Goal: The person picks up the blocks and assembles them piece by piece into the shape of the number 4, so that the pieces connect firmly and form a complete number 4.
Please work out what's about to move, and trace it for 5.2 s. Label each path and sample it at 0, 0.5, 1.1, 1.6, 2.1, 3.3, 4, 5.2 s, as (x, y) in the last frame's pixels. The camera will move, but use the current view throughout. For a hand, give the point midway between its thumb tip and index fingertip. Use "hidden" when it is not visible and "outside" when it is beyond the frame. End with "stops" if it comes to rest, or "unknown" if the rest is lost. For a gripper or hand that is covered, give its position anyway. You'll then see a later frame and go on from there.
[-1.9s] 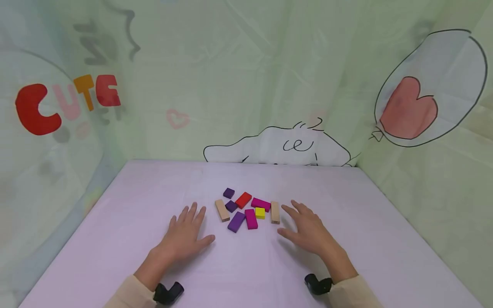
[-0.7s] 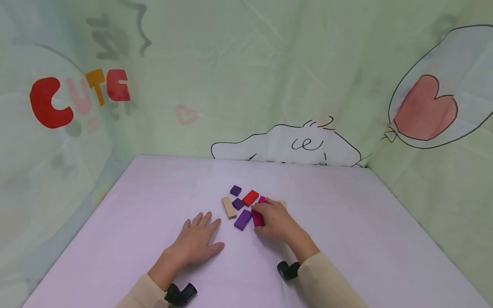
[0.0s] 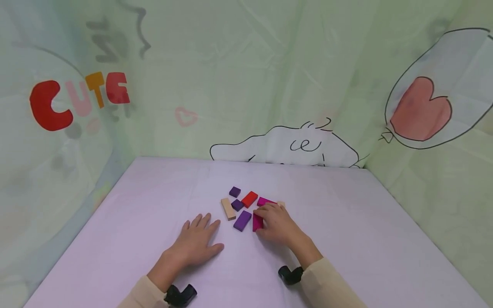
magenta rectangular block: (258, 222) (257, 231) (258, 247) (258, 256) stops
right hand: (266, 222) (265, 232) (265, 250) (265, 260) (266, 260) (265, 259) (275, 231) (250, 219)

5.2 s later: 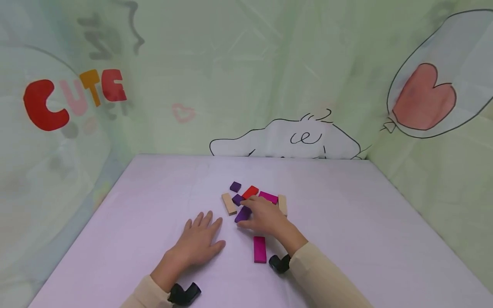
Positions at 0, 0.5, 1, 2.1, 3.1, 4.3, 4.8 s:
long purple block: (243, 215) (243, 214) (259, 216) (260, 224) (259, 228) hidden (258, 228)
left hand: (234, 230) (235, 231) (236, 232) (271, 268) unknown
right hand: (250, 215) (253, 215) (268, 218) (269, 224) (267, 230) unknown

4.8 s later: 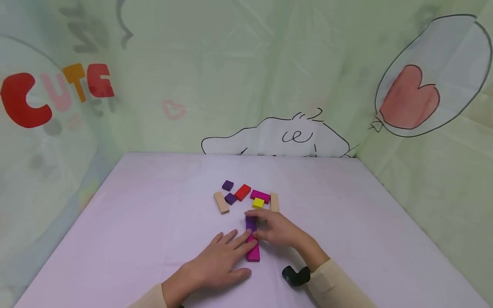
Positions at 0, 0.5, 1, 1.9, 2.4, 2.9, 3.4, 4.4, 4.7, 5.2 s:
yellow square block: (258, 204) (258, 204) (258, 205) (260, 206) (251, 208) stops
right hand: (260, 223) (267, 205) (266, 206) (267, 206) (257, 208) stops

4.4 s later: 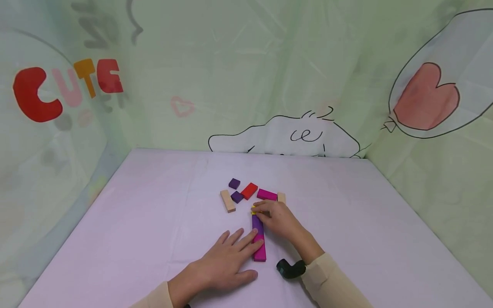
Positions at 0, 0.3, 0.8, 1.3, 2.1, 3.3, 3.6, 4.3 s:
magenta rectangular block: (267, 195) (267, 195) (267, 195) (265, 196) (266, 196) (272, 203) (272, 206) (272, 210)

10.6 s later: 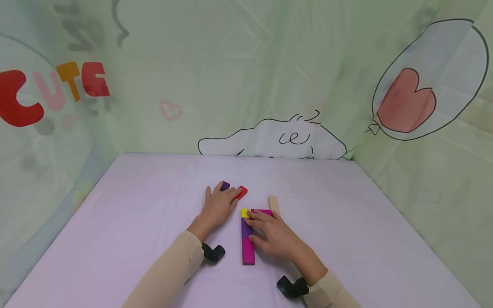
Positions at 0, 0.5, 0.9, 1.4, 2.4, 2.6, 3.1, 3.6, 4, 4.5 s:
red rectangular block: (240, 193) (238, 192) (236, 196) (235, 206) (231, 213) stops
left hand: (251, 195) (249, 194) (246, 198) (244, 208) (240, 215) (240, 215) (240, 213) (240, 213) (242, 214) (243, 217)

